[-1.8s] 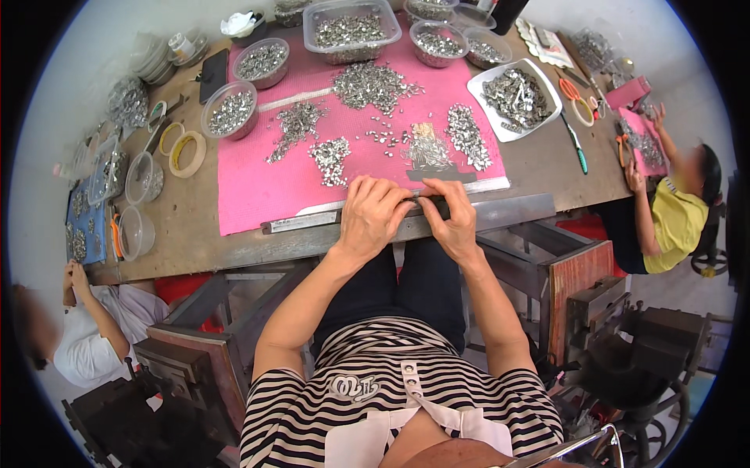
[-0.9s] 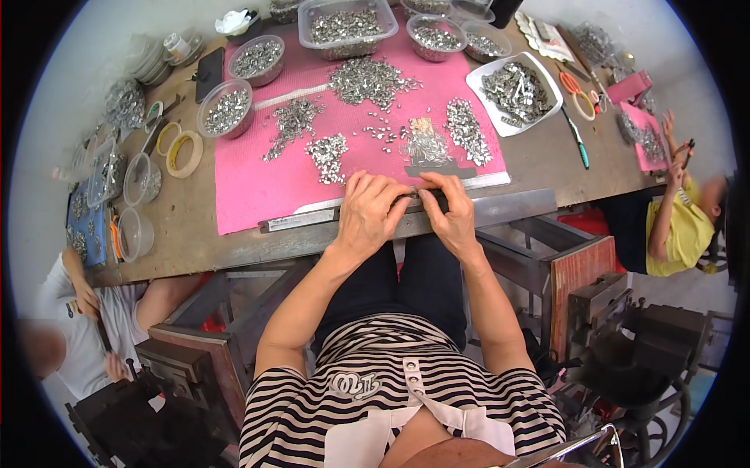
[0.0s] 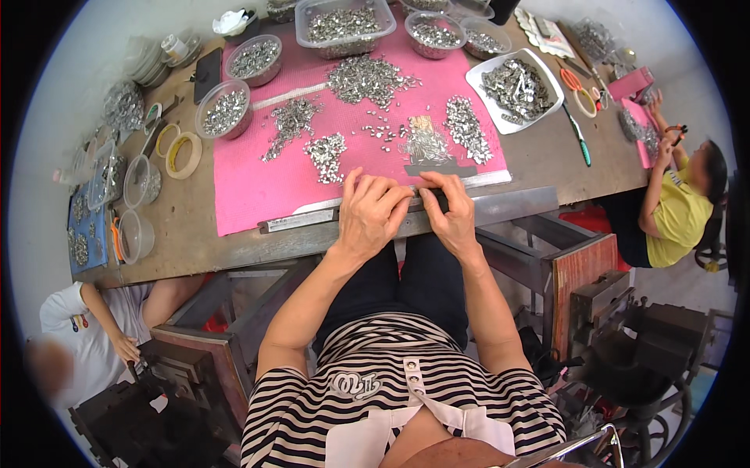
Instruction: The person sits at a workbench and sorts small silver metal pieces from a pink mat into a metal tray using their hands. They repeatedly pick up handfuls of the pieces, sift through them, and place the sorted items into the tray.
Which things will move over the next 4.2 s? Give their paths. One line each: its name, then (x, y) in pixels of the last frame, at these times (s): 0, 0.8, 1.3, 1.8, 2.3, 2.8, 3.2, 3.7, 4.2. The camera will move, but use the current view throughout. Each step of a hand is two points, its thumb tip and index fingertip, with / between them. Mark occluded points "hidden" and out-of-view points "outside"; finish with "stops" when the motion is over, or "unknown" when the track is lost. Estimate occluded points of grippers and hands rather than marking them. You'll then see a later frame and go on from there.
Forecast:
flat narrow metal strip: (305, 219) (307, 217) (303, 237) (390, 203) (393, 211) (381, 210) stops
silver metal link band: hidden (390, 201) (390, 201) (408, 201) (405, 206) (384, 205) stops
left hand: (405, 199)/(406, 192) (341, 214)/(336, 194) (315, 246)/(304, 223) (393, 211)/(400, 183) (395, 218)/(395, 205) (369, 116)/(372, 105) (366, 89)/(364, 86) (387, 153)/(385, 147) (379, 171)/(374, 165)
right hand: (424, 191)/(424, 172) (427, 191)/(427, 173) (441, 186)/(446, 167) (451, 200)/(450, 191) (447, 215)/(443, 210) (428, 110)/(431, 107) (429, 129)/(430, 127) (423, 201)/(425, 196) (423, 202)/(426, 198)

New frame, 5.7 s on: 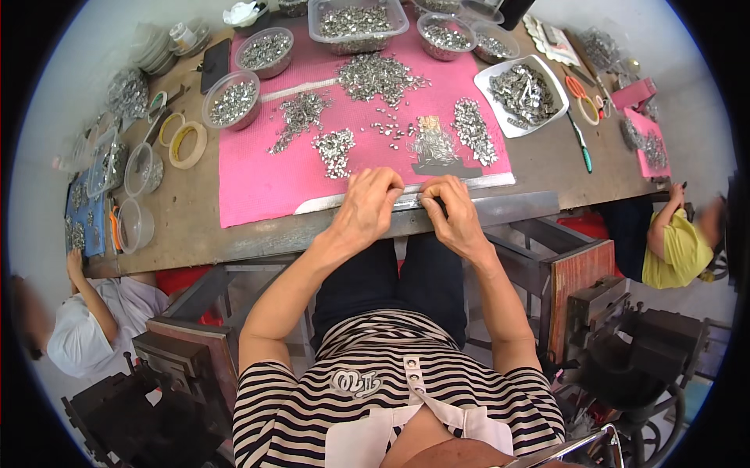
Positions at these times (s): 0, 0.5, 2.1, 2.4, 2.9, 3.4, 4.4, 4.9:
left hand: (395, 191)/(397, 186) (409, 201)/(409, 196) (381, 103)/(379, 100) (378, 105)/(377, 103) (376, 123)/(373, 120) (373, 127)/(371, 123) (380, 169)/(381, 165) (386, 179)/(385, 175)
right hand: (423, 200)/(429, 198) (428, 198)/(428, 194) (431, 196)/(431, 193) (431, 196)/(430, 193) (431, 196)/(431, 193) (436, 146)/(436, 133) (430, 171)/(426, 167) (420, 170)/(425, 165)

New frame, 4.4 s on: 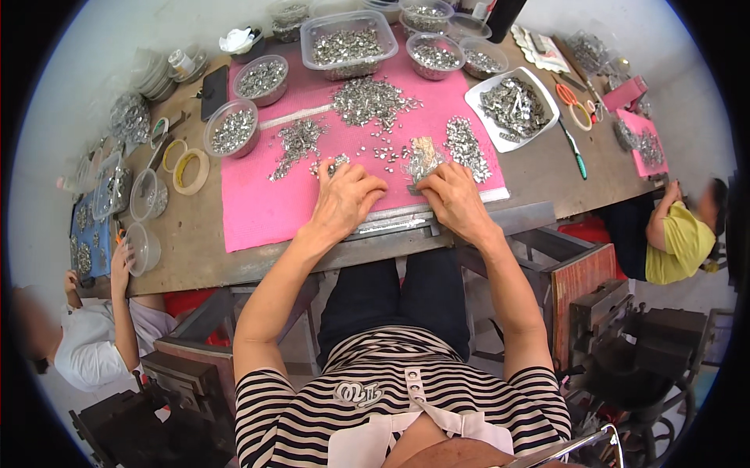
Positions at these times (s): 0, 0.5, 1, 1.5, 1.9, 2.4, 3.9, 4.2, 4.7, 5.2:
left hand: (378, 191)/(378, 187) (383, 201)/(383, 197) (400, 223)/(400, 217) (402, 224)/(400, 219) (405, 230)/(402, 213) (402, 230)/(402, 212) (396, 214)/(393, 210) (402, 220)/(400, 215) unknown
right hand: (426, 190)/(422, 187) (417, 190)/(421, 185) (427, 208)/(430, 206) (425, 217)/(430, 214) (422, 218)/(427, 215) (418, 221)/(422, 218) (414, 178)/(415, 174) (421, 195)/(425, 193) (430, 185)/(433, 185) (424, 213)/(428, 211)

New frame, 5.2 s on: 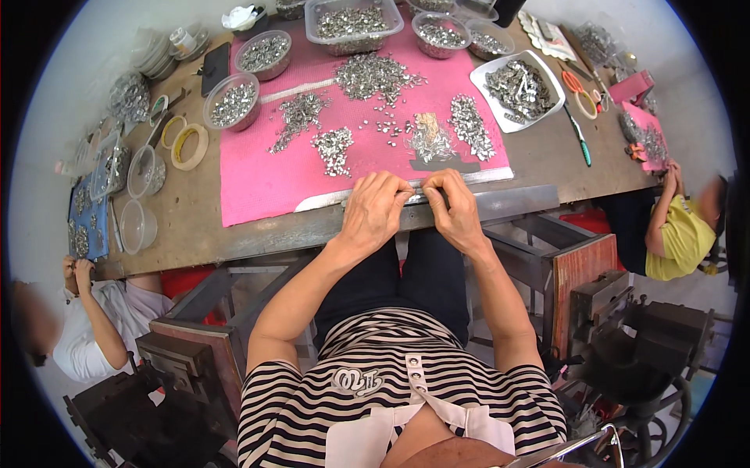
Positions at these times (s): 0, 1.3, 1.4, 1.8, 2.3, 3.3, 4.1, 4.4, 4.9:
left hand: (406, 193)/(403, 189) (402, 207)/(405, 190) (402, 207)/(405, 190) (390, 195)/(392, 177) (310, 125)/(308, 117) (358, 151)/(362, 141) (354, 172)/(353, 169) (347, 191)/(345, 189) (364, 203)/(361, 198)
right hand: (427, 189)/(430, 187) (420, 193)/(424, 191) (419, 194)/(423, 191) (425, 196)/(423, 191) (334, 108)/(335, 102) (396, 157)/(394, 152) (396, 179)/(398, 173) (380, 202)/(381, 197) (381, 203)/(381, 197)

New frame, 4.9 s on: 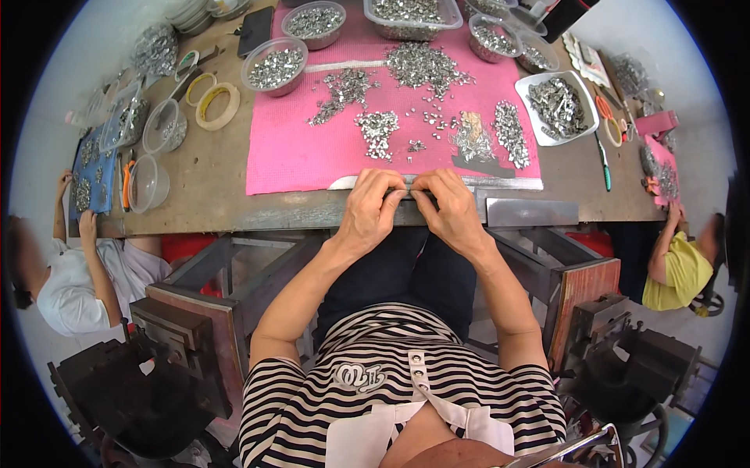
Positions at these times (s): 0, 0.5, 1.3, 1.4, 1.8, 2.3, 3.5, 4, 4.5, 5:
left hand: (399, 190)/(398, 185) (402, 195)/(403, 187) (390, 165)/(387, 160) (391, 163)/(388, 157) (391, 162)/(391, 156) (390, 159)/(392, 153) (413, 192)/(414, 187) (412, 174)/(409, 165) (412, 149)/(407, 144) (410, 152)/(409, 147)
right hand: (416, 194)/(418, 187) (411, 159)/(410, 153) (419, 193)/(419, 186) (419, 193)/(418, 186) (422, 193)/(420, 187) (424, 157)/(424, 152) (439, 160)/(440, 155) (429, 156)/(429, 151) (438, 162)/(436, 154) (433, 179)/(435, 174)

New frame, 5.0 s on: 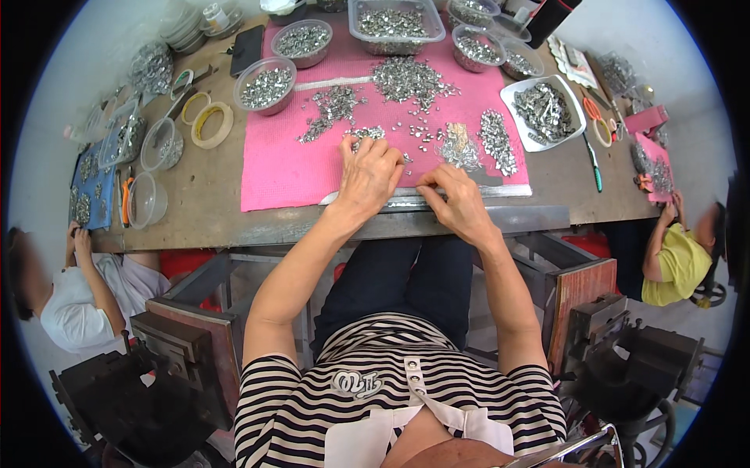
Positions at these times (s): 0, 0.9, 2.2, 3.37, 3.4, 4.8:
left hand: (399, 165)/(397, 161) (406, 195)/(404, 191) (397, 158)/(393, 153) (403, 186)/(404, 182) (404, 188)/(406, 185) (414, 213)/(415, 195)
right hand: (422, 191)/(424, 186) (415, 175)/(417, 171) (423, 174)/(423, 170) (425, 203)/(430, 197) (426, 203)/(430, 197) (413, 168)/(417, 165)

